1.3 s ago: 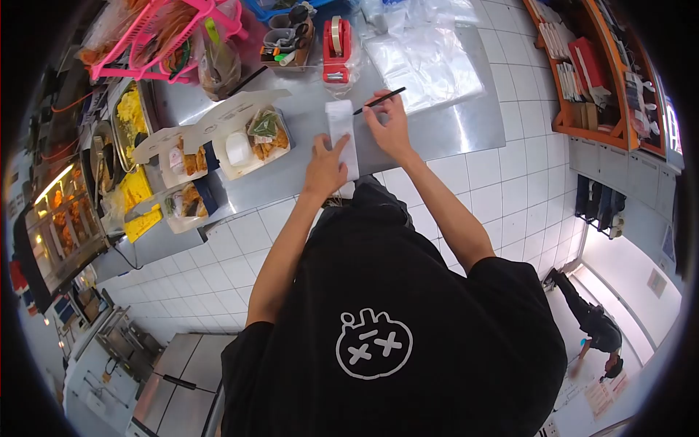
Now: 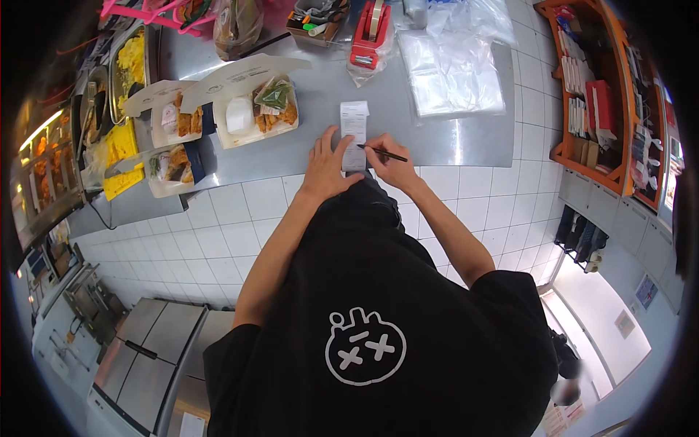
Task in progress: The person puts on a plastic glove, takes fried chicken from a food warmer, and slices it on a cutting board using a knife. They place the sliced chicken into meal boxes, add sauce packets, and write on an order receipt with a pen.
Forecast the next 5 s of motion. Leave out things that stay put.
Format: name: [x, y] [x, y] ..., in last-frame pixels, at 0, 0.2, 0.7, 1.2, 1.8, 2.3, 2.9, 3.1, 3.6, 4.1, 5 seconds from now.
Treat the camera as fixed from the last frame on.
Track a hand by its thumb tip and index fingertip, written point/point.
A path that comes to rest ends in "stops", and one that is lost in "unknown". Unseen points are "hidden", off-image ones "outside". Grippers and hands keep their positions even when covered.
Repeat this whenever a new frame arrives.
black pen: [383, 153] [381, 148] [369, 148] [366, 142] [361, 115] [356, 120] [366, 119] [370, 122] [362, 122] stops
white paper receipt: [354, 138] [349, 137] [351, 134] [350, 134] [354, 125] [339, 124] stops
large meal box with orange lid: [256, 111] [256, 111] [256, 111] [256, 111] [256, 111] [256, 111] [256, 111] [256, 111] [256, 111] [265, 122] [270, 150]
left hand: [354, 170]/[351, 133] [350, 161]/[348, 127] [352, 156]/[346, 113] [352, 159]/[346, 113] [355, 130]/[337, 99] [313, 145]/[315, 131] [249, 150]/[254, 147] [294, 166]/[298, 161] [192, 127]/[187, 114] [211, 114]/[213, 108] [216, 177]/[222, 161]
right hand: [367, 149]/[372, 147] [365, 150]/[370, 147] [361, 145]/[365, 143] [358, 138]/[364, 135] [363, 129]/[372, 115] [350, 123]/[348, 107] [342, 134]/[342, 115] [348, 136]/[349, 119] [345, 129]/[348, 103] [287, 90]/[294, 79] [312, 151]/[290, 140]

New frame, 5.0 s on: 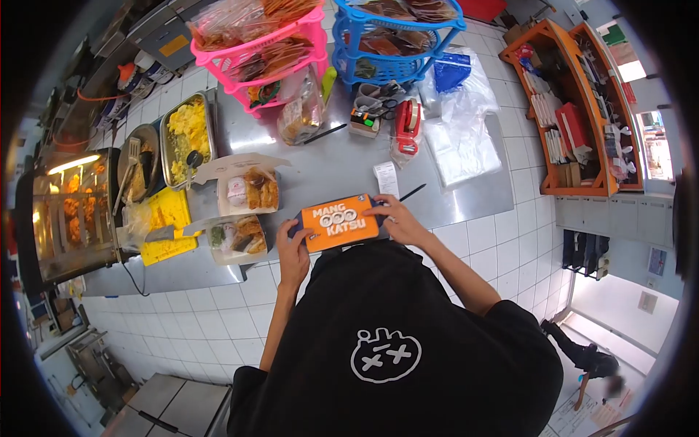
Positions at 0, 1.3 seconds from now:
large meal box with orange lid: [340, 223] [318, 218]
left hand: [299, 244]/[308, 230] [295, 222]/[292, 216]
right hand: [385, 219]/[368, 212] [343, 214]/[357, 196]

